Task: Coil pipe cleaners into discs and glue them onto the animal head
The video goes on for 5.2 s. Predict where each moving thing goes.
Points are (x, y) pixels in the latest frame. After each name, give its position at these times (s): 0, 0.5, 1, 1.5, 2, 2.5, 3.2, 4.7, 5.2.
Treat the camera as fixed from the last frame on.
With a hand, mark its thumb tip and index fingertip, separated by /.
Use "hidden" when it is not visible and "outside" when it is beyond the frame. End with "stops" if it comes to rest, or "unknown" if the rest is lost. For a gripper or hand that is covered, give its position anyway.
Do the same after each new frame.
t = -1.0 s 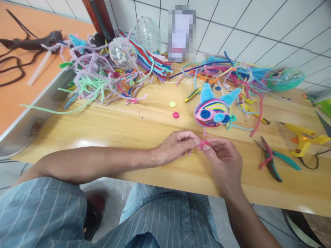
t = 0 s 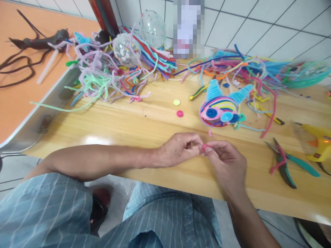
left hand: (203, 149)/(201, 154) (209, 145)/(202, 150) (209, 148)/(205, 152) (205, 147)/(202, 152) (207, 149)/(204, 147) (209, 150)/(204, 152) (207, 148)/(201, 150) (208, 143)/(201, 147) (211, 147)/(200, 146)

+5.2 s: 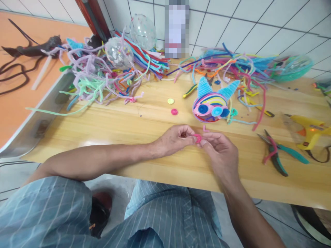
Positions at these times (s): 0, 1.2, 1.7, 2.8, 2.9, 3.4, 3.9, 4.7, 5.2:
pink coiled pipe cleaner disc: (174, 112) (174, 112) (176, 112) (186, 138) (187, 139) (186, 144) (189, 143) (192, 137) (190, 134)
left hand: (204, 141)/(194, 141) (201, 142)/(195, 140) (175, 120)/(175, 119) (182, 153)/(189, 141) (181, 155)/(189, 142) (184, 146)/(183, 142) (188, 143)/(183, 144) (189, 136)/(185, 142) (194, 141)/(192, 144)
right hand: (201, 140)/(203, 137) (199, 140)/(199, 137) (205, 156)/(203, 137) (200, 160)/(200, 138) (197, 159)/(195, 139) (201, 147)/(195, 144) (198, 146)/(195, 143) (199, 138)/(197, 141) (197, 141)/(195, 140)

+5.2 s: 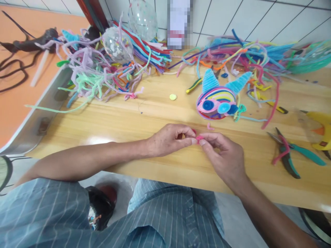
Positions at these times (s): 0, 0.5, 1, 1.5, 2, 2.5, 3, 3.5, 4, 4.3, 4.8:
pink coiled pipe cleaner disc: (199, 138) (198, 139) (200, 141) (216, 145) (220, 151) (214, 142) (210, 134) (208, 129) (210, 130) (212, 137) (208, 140)
yellow hot glue gun: (322, 127) (322, 127) (322, 127) (322, 127) (322, 127) (322, 127) outside (278, 134) (266, 136) (267, 138) (241, 145)
left hand: (197, 141)/(195, 144) (195, 140)/(192, 143) (196, 142)/(192, 146) (213, 144)/(213, 143) (229, 155)/(217, 154) (223, 150)/(210, 144) (219, 141)/(207, 142) (211, 127)/(209, 131) (214, 130)/(205, 133) (217, 136)/(208, 137) (212, 138)/(205, 138)
right hand: (201, 140)/(199, 139) (198, 138)/(198, 143) (198, 142)/(197, 145) (217, 146)/(212, 150) (229, 155)/(216, 161) (322, 136)/outside outside (264, 145)/(254, 141) (252, 146)/(249, 144) (255, 145)/(251, 138) (258, 151)/(248, 140)

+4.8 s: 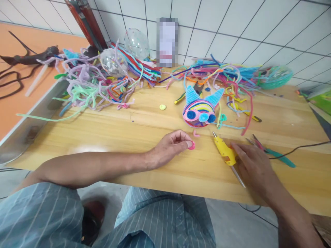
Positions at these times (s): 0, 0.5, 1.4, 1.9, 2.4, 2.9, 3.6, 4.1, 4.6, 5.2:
pink coiled pipe cleaner disc: (191, 145) (197, 151) (197, 156) (195, 158) (197, 154) (195, 155) (194, 148) (196, 146) (194, 140) (197, 141)
yellow hot glue gun: (225, 151) (230, 151) (230, 151) (230, 151) (230, 151) (230, 151) (226, 151) (233, 153) (239, 143) (236, 142)
left hand: (194, 144)/(189, 144) (200, 151)/(193, 151) (199, 156)/(195, 156) (198, 157)/(192, 158) (200, 157)/(196, 154) (197, 156)/(194, 157) (199, 153)/(191, 152) (199, 149)/(196, 149) (198, 140)/(192, 145) (200, 141)/(195, 146)
right hand: (238, 156)/(229, 146) (197, 154)/(197, 154) (200, 157)/(199, 161) (199, 157)/(197, 161) (199, 155)/(198, 158) (197, 157)/(197, 156) (243, 154)/(233, 145) (236, 155)/(229, 146) (234, 149)/(227, 146) (230, 148)/(227, 154)

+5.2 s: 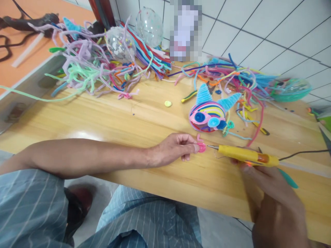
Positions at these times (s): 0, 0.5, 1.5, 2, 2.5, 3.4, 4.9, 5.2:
pink coiled pipe cleaner disc: (202, 147) (202, 148) (201, 150) (205, 151) (206, 152) (201, 126) (187, 107) (189, 109)
yellow hot glue gun: (247, 156) (246, 156) (325, 161) (309, 172) (306, 171) stops
left hand: (206, 148)/(199, 152) (206, 149)/(198, 152) (203, 152)/(196, 154) (208, 153)/(199, 155) (210, 157)/(203, 155) (202, 128)/(192, 129) (187, 108)/(183, 109) (187, 109)/(183, 111)
right hand: (237, 161)/(231, 165) (236, 160)/(234, 167) (307, 167)/(307, 168) (305, 169)/(312, 176) (203, 164)/(212, 164) (225, 147)/(225, 143) (213, 115)/(226, 111) (211, 117)/(225, 112)

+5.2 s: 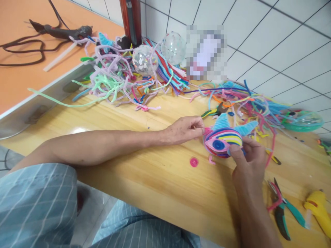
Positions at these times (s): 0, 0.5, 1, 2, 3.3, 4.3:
left hand: (205, 131)/(200, 133) (206, 132)/(201, 135) (208, 133)/(205, 135) (217, 137)/(201, 137) (209, 136)/(201, 139) (213, 149)/(205, 115)

